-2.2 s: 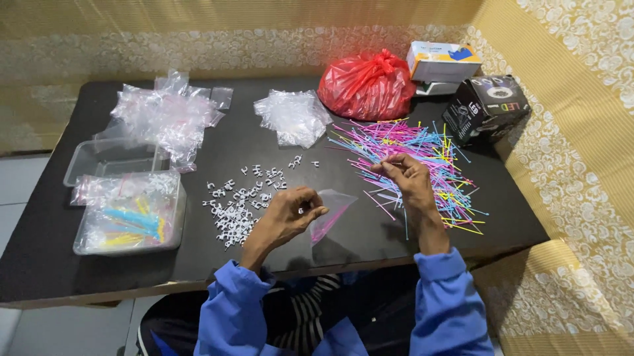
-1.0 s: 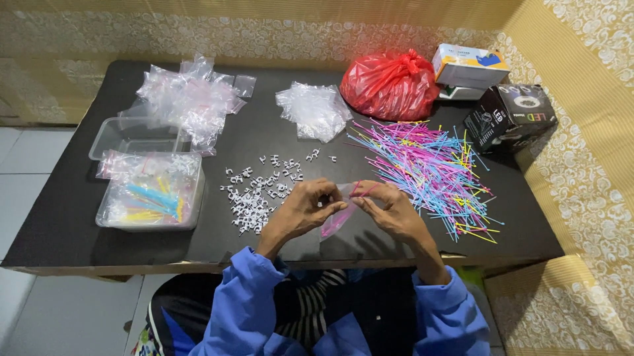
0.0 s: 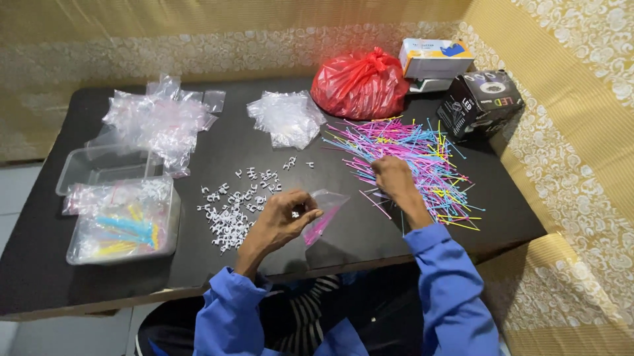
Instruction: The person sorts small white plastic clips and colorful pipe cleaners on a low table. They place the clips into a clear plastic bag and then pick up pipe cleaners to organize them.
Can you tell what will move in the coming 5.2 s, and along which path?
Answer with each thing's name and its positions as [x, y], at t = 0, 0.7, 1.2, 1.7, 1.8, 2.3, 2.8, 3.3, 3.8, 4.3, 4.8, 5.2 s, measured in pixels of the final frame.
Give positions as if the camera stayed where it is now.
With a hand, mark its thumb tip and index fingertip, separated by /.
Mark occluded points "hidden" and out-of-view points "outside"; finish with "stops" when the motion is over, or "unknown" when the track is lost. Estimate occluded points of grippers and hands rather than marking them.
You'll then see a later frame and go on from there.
small clear plastic bag with pink sticks: [322, 216] [320, 215] [319, 216] [311, 219] [313, 218] [315, 218] [312, 221] [301, 225] [289, 226] [286, 228] [292, 227] [291, 226]
left hand: [322, 213]/[314, 215] [319, 214]/[313, 217] [317, 216]/[313, 219] [311, 218]/[305, 221] [312, 216]/[306, 219] [314, 216]/[309, 219] [311, 219]/[305, 221] [301, 223]/[295, 224] [288, 222]/[285, 224] [285, 224]/[280, 225] [291, 224]/[285, 226] [290, 222]/[286, 224]
right hand: [376, 170]/[372, 170] [378, 164]/[374, 158] [373, 163]/[369, 159] [363, 168]/[364, 163] [368, 168]/[369, 167] [375, 173]/[371, 168] [370, 165]/[368, 163] [345, 157]/[335, 154] [317, 149]/[318, 148] [332, 151]/[328, 154] [317, 150]/[315, 148] [315, 150]/[318, 147]

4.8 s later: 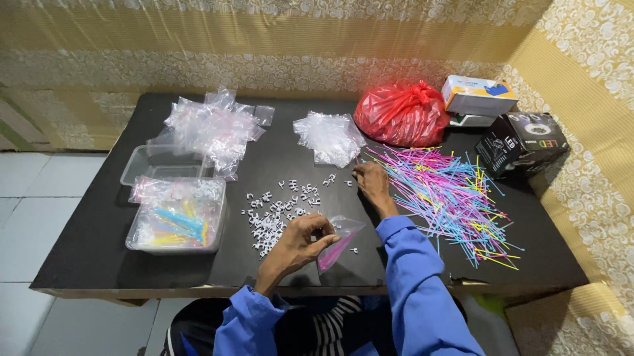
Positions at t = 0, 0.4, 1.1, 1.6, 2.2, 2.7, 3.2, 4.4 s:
small clear plastic bag with pink sticks: [338, 242] [336, 241] [342, 230] [345, 233] [349, 238] [352, 246] [356, 241] [381, 235]
thin pink plastic stick: hidden hidden [385, 179] [352, 211] [356, 218] [361, 230] hidden hidden
left hand: [338, 238]/[332, 240] [337, 237]/[331, 239] [344, 228]/[337, 229] [347, 230]/[341, 230] [357, 231]/[350, 231] [362, 234]/[358, 233] [364, 232]/[361, 230] [380, 232]/[372, 233]
right hand: [354, 172]/[353, 170] [352, 172]/[356, 169] [385, 182]/[382, 173] [368, 214]/[358, 209] [362, 217]/[358, 221] [365, 218]/[356, 219] [369, 215]/[361, 214] [447, 208]/[443, 203]

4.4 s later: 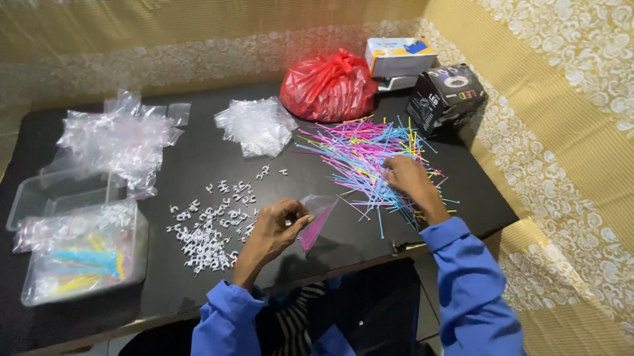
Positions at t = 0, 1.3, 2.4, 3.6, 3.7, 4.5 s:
thin pink plastic stick: hidden [383, 162] [398, 157] [330, 178] [321, 187] hidden
right hand: [387, 174]/[383, 169] [380, 167]/[375, 158] [389, 162]/[388, 154] [328, 186]/[327, 176] [322, 193]/[319, 186] [392, 182]/[391, 180]

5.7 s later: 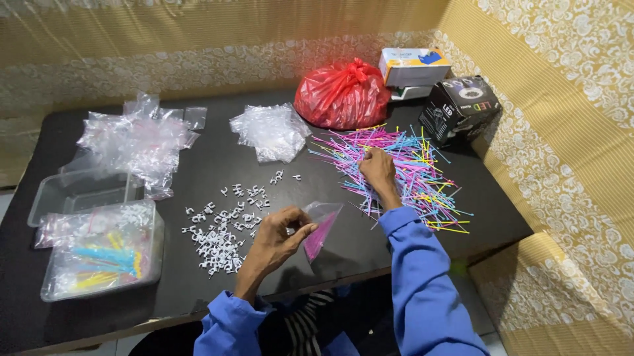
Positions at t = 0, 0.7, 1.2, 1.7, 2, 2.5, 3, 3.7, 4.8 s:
small clear plastic bag with pink sticks: [320, 228] [320, 228] [329, 226] [331, 225] [335, 223] [335, 223] [331, 222] [331, 221] [321, 225]
thin pink plastic stick: hidden [384, 154] [390, 155] [349, 206] hidden hidden hidden hidden hidden
left hand: [316, 227]/[310, 230] [316, 226]/[311, 228] [325, 224]/[318, 227] [329, 224]/[323, 225] [332, 222]/[326, 224] [332, 221]/[326, 224] [328, 222]/[321, 226] [328, 220]/[322, 225] [319, 225]/[314, 229]
right hand: [361, 164]/[362, 161] [382, 154]/[385, 149] [386, 154]/[389, 149] [364, 197]/[357, 195] [350, 181]/[342, 181] [381, 157]/[375, 155] [380, 152]/[377, 149] [385, 162]/[385, 163] [366, 167]/[367, 170]

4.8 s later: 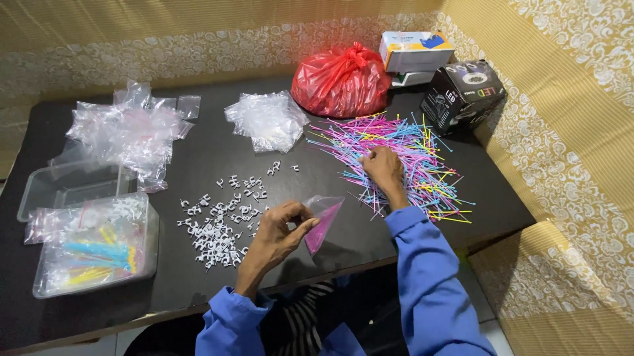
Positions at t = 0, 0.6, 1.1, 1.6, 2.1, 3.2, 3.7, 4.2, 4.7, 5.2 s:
small clear plastic bag with pink sticks: [320, 222] [325, 222] [330, 222] [330, 221] [331, 220] [334, 215] [336, 208] [343, 207] [347, 210] [337, 211]
thin pink plastic stick: hidden [385, 148] [390, 142] [390, 156] [400, 152] [354, 190] hidden hidden hidden hidden
left hand: [318, 221]/[313, 225] [322, 220]/[316, 222] [327, 220]/[321, 223] [326, 219]/[321, 221] [328, 218]/[322, 221] [333, 215]/[326, 216] [333, 210]/[327, 211] [340, 206]/[335, 209] [345, 208]/[339, 212] [334, 210]/[329, 213]
right hand: [366, 159]/[367, 162] [379, 152]/[381, 148] [384, 150]/[387, 137] [389, 160]/[388, 153] [393, 150]/[393, 144] [363, 187]/[350, 179] [382, 151]/[379, 149] [391, 130]/[389, 125] [390, 138]/[386, 134] [382, 137]/[377, 136]

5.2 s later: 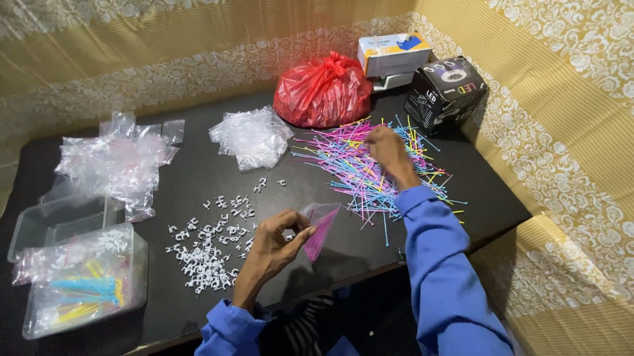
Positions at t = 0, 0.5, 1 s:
thin pink plastic stick: [369, 143] [376, 145] [339, 195]
right hand: [368, 144]/[363, 144] [368, 133]/[371, 128] [336, 183]/[335, 177]

